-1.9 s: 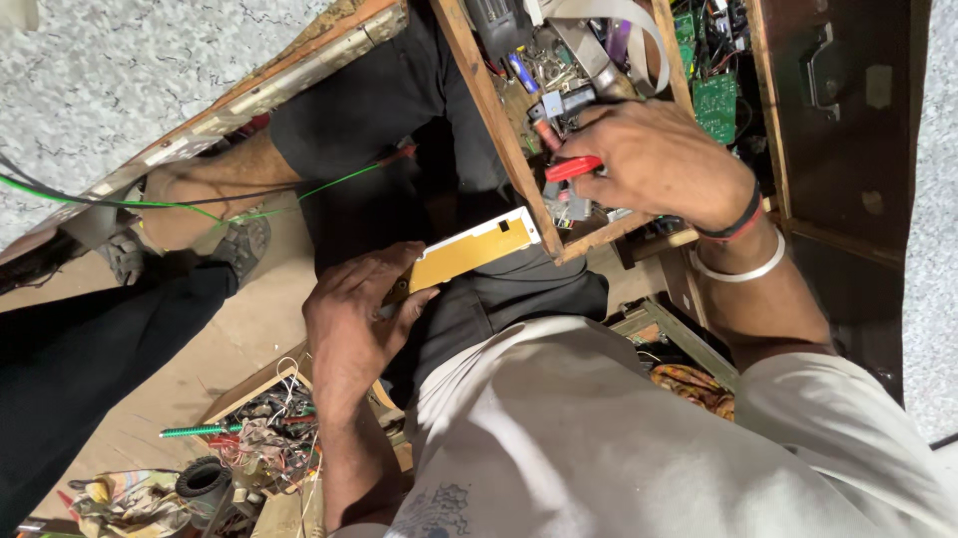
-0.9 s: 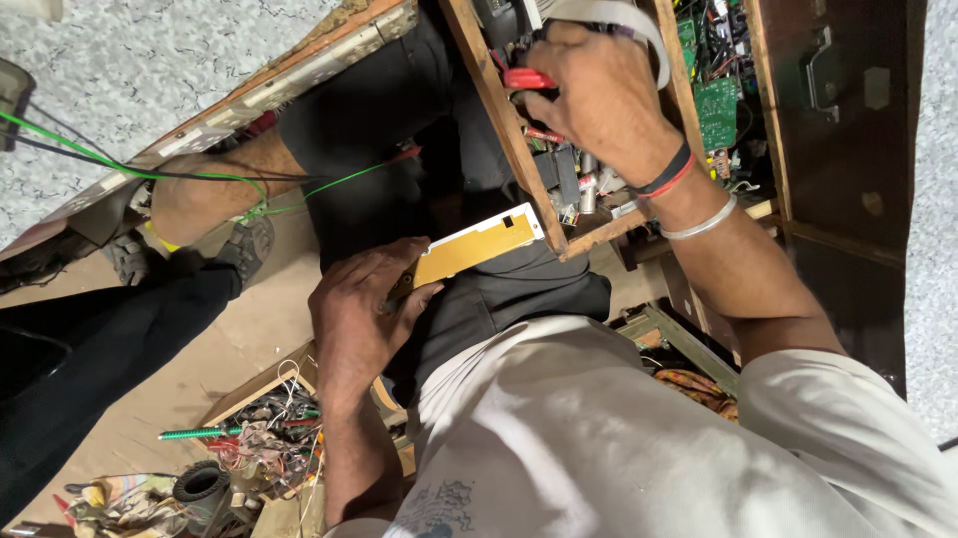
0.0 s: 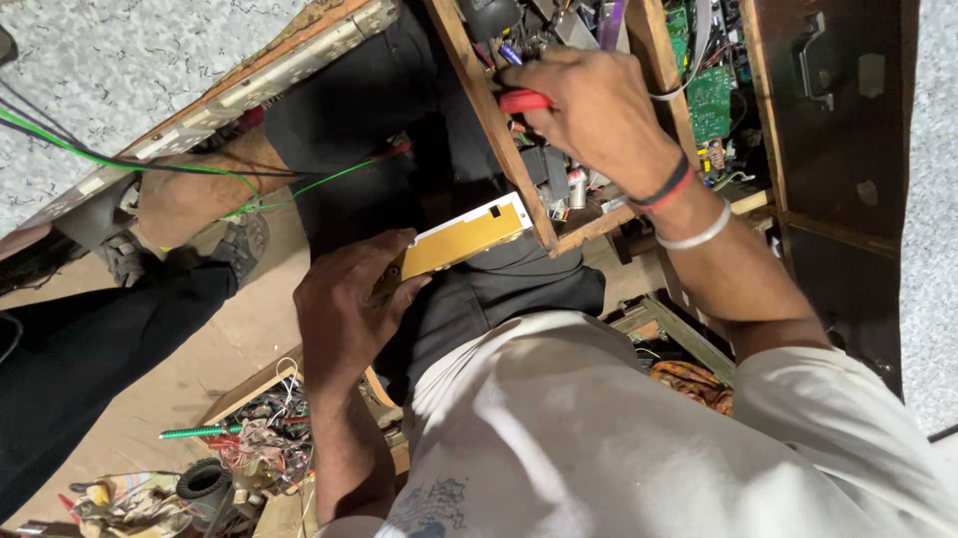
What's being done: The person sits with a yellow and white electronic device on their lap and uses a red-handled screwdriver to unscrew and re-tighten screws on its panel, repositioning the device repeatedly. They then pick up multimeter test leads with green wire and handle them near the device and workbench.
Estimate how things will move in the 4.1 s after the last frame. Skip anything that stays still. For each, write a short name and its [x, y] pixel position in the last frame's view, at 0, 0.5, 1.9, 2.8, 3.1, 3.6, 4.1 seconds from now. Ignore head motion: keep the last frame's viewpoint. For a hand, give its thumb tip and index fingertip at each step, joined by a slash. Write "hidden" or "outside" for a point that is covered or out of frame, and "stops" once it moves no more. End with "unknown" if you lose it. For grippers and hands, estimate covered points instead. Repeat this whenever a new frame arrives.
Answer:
yellow and white electronic device: [440, 248] [437, 250] [438, 260] [422, 277] [424, 279] stops
red-handled screwdriver: [527, 102] [512, 85] [695, 163] [613, 229] [574, 248] [577, 235] [560, 248]
left hand: [427, 277]/[406, 232] [426, 281]/[405, 234] [436, 285]/[413, 244] [534, 245]/[485, 222] [534, 255]/[486, 226] [532, 262]/[484, 229] [529, 261]/[483, 231]
right hand: [528, 110]/[514, 81] [530, 94]/[517, 70] [626, 228]/[634, 202] [550, 246]/[551, 234] [532, 241]/[533, 227] [537, 251]/[542, 241] [533, 256]/[533, 243]

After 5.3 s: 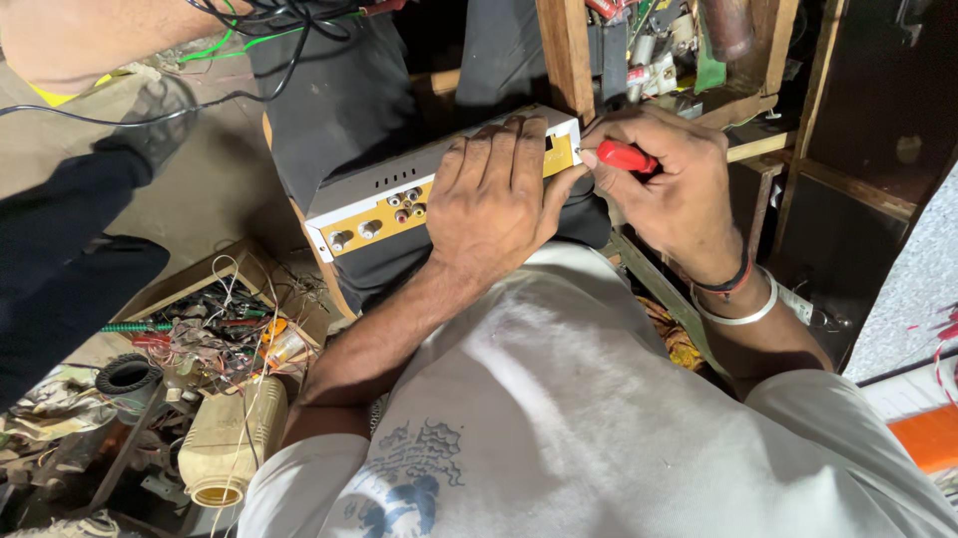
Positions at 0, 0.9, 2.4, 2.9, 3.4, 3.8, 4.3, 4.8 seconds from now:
yellow and white electronic device: [443, 182] [445, 182] [450, 181] [449, 157] [444, 160] [379, 201] [523, 145] [560, 124]
red-handled screwdriver: [627, 157] [627, 149] [630, 153] [646, 120] [510, 73] [497, 163] [714, 119] outside
left hand: [585, 164]/[534, 115] [583, 164]/[532, 115] [586, 164]/[534, 130] [533, 171]/[518, 115] [388, 246]/[297, 248] [328, 162]/[300, 116] [561, 112]/[503, 42] [611, 83]/[562, 10]
right hand: [584, 157]/[594, 141] [585, 151]/[596, 142] [597, 160]/[604, 138] [607, 138]/[624, 128] [494, 82]/[496, 76] [483, 174]/[481, 179] [628, 113]/[648, 108] [626, 33]/[643, 16]

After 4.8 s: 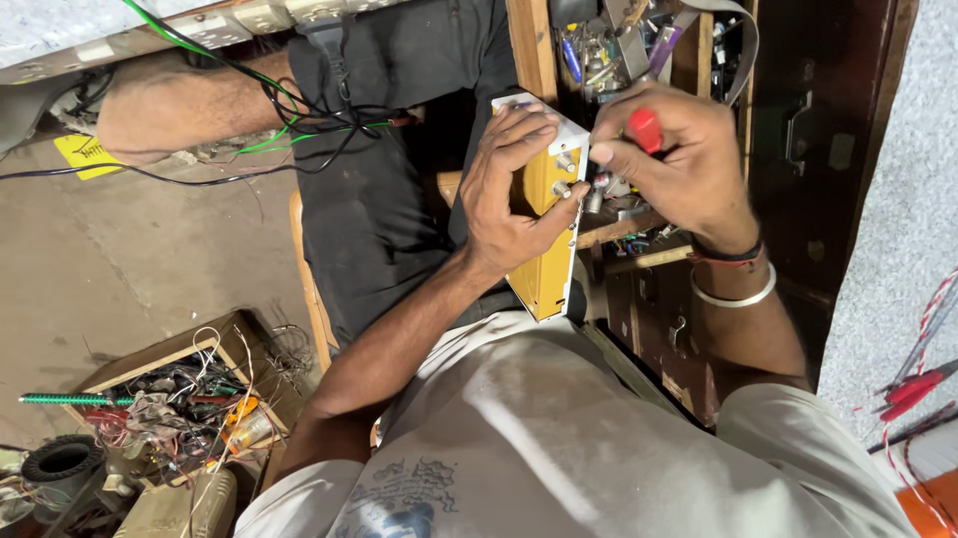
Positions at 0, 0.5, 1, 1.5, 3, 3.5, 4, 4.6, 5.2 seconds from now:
red-handled screwdriver: [647, 131] [613, 109] [601, 83] [587, 70] [601, 89] [602, 120] [600, 110] [601, 114] [612, 102]
left hand: [582, 183]/[547, 132] [578, 176]/[543, 125] [574, 175]/[541, 122] [575, 174]/[540, 121] [572, 166]/[541, 114] [572, 166]/[541, 114] stops
right hand: [591, 150]/[602, 140] [567, 147]/[567, 127] [568, 142]/[560, 128] [569, 137]/[555, 124] [561, 124]/[558, 113] [567, 129]/[560, 111] [562, 130]/[563, 112] [563, 134]/[560, 110] [571, 119]/[568, 95]

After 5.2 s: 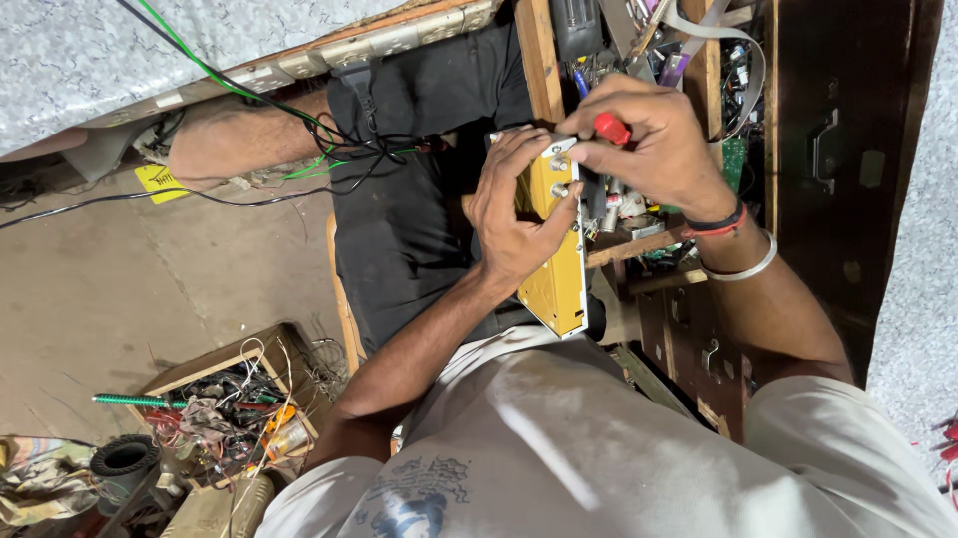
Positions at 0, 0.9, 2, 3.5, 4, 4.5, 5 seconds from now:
yellow and white electronic device: [549, 229] [555, 235] [554, 236] [554, 236] [558, 239] [527, 235] [538, 238]
red-handled screwdriver: [612, 130] [649, 153] [625, 151] [603, 142] [624, 135] [788, 119] [592, 150]
left hand: [572, 185]/[543, 139] [574, 188]/[555, 142] [568, 187]/[542, 138] [562, 183]/[535, 134] [565, 188]/[537, 142] [488, 139]/[499, 124] [506, 135]/[521, 128]
right hand: [574, 146]/[570, 124] [635, 170]/[713, 109] [596, 163]/[643, 99] [577, 160]/[605, 65] [590, 149]/[655, 55] [749, 117]/[766, 97] [583, 154]/[586, 145]

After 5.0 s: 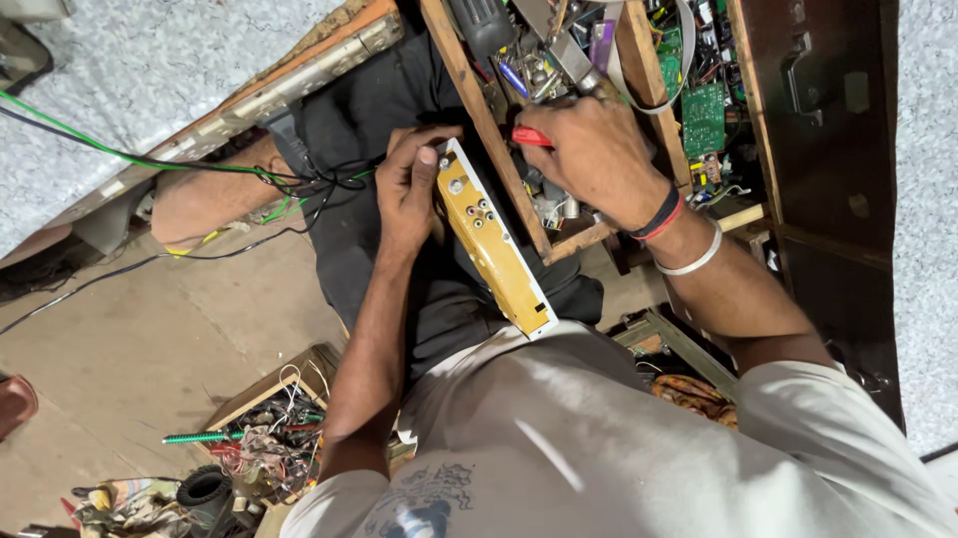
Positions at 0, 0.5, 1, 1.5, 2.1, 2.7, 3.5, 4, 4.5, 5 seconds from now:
red-handled screwdriver: [533, 138] [526, 165] [529, 146] [562, 145] [508, 89] [504, 104] [534, 90] [504, 90] [503, 100] [505, 86]
right hand: [524, 144]/[526, 133] [548, 161]/[536, 153] [559, 144]/[540, 66] [566, 157]/[535, 128] [529, 83]/[487, 58] [529, 100]/[476, 47] [530, 107]/[524, 69] [515, 88]/[499, 73] [504, 105]/[488, 82] [498, 87]/[483, 72]

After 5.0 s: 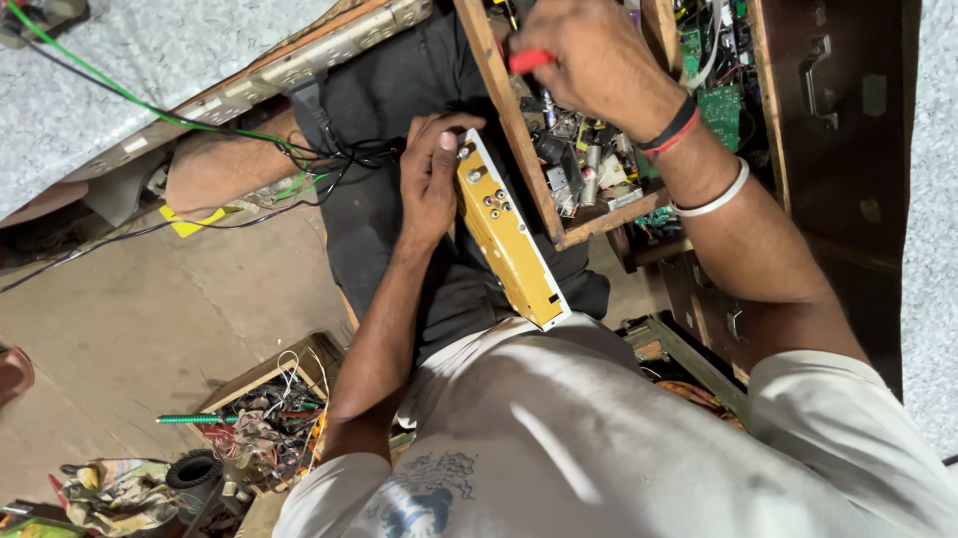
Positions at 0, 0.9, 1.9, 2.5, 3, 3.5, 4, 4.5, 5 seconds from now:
yellow and white electronic device: [509, 232] [495, 238] [408, 223] [411, 235] [417, 248] stops
red-handled screwdriver: [531, 61] [538, 51] [605, 164] [559, 214] [565, 231] [539, 226] [542, 225] [546, 214] [546, 223]
left hand: [454, 125]/[480, 121] [407, 127]/[453, 138] [277, 250]/[298, 214] [460, 255]/[394, 212] [526, 225]/[471, 209] [522, 227]/[473, 201] [525, 229]/[474, 203] stops
right hand: [524, 63]/[511, 46] [530, 45]/[519, 45] [560, 165]/[557, 162] [532, 210]/[527, 194] [540, 229]/[534, 209] [530, 225]/[520, 205] [529, 236]/[524, 211] [537, 221]/[528, 207] [534, 226]/[526, 211]

